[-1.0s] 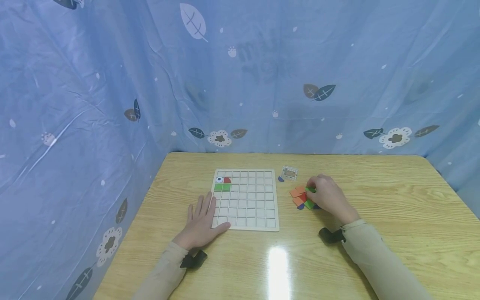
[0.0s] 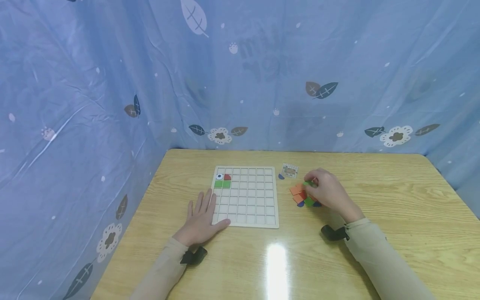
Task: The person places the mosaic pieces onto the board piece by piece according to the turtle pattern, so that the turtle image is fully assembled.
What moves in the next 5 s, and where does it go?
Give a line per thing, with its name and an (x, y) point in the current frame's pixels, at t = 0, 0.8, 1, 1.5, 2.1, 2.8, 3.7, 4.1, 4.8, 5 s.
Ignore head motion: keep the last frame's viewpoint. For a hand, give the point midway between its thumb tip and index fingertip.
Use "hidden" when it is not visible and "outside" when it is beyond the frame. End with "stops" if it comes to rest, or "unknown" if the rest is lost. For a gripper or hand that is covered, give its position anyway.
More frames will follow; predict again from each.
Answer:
green square tile: (308, 183) (299, 186) (295, 186) (281, 187) (251, 187) (230, 188) (220, 191) (221, 190) (224, 190) (225, 190)
right hand: (307, 185) (297, 188) (294, 189) (281, 190) (249, 189) (228, 191) (219, 191) (220, 191) (222, 192) (224, 192)

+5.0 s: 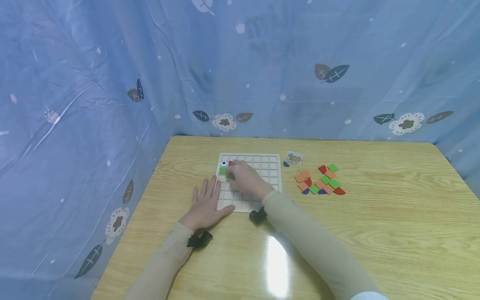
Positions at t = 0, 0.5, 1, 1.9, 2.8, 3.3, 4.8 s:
right hand: (229, 180) (229, 180) (239, 176) (286, 184) (314, 184) (309, 181) (309, 184)

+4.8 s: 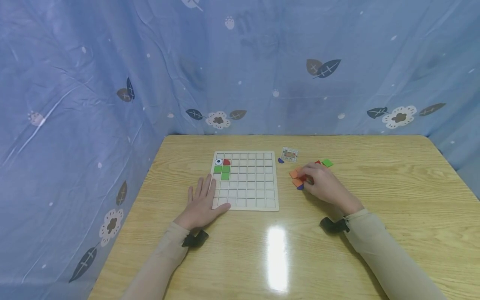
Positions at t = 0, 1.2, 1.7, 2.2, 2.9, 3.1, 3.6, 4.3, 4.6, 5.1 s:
red quarter-circle tile: (303, 178) (302, 181) (301, 182) (299, 184) (294, 182) (278, 180) (252, 180) (222, 179) stops
right hand: (304, 180) (303, 184) (302, 187) (300, 188) (290, 185) (275, 184) (248, 182) (219, 183) stops

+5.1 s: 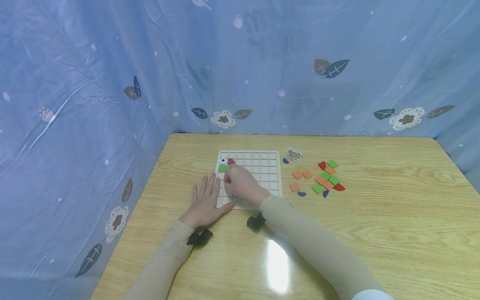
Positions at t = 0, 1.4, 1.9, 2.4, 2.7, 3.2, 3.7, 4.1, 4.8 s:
orange square tile: (295, 187) hidden hidden (294, 187) (294, 187) (292, 187) (291, 187) (287, 184) (268, 173)
right hand: (227, 184) (257, 184) (275, 185) (291, 188) (293, 189) (292, 189) (292, 189) (287, 185) (264, 176)

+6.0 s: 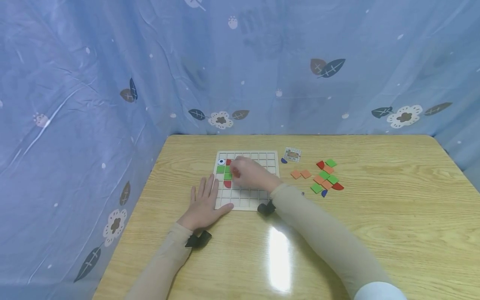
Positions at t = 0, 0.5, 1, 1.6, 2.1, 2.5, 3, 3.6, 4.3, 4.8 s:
right hand: (234, 176) (233, 178) (235, 180) (238, 179) (239, 178) (249, 178) (274, 179) (291, 177) (293, 179) (294, 183)

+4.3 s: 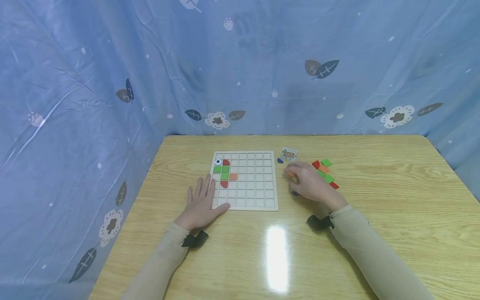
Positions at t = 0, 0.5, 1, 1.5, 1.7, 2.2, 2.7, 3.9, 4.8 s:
orange square tile: (292, 176) (292, 179) (292, 180) (291, 180) (288, 179) (264, 178) (239, 179) (231, 184) (232, 184)
right hand: (289, 179) (290, 183) (294, 186) (288, 184) (284, 182) (261, 181) (236, 182) (230, 187) (237, 183)

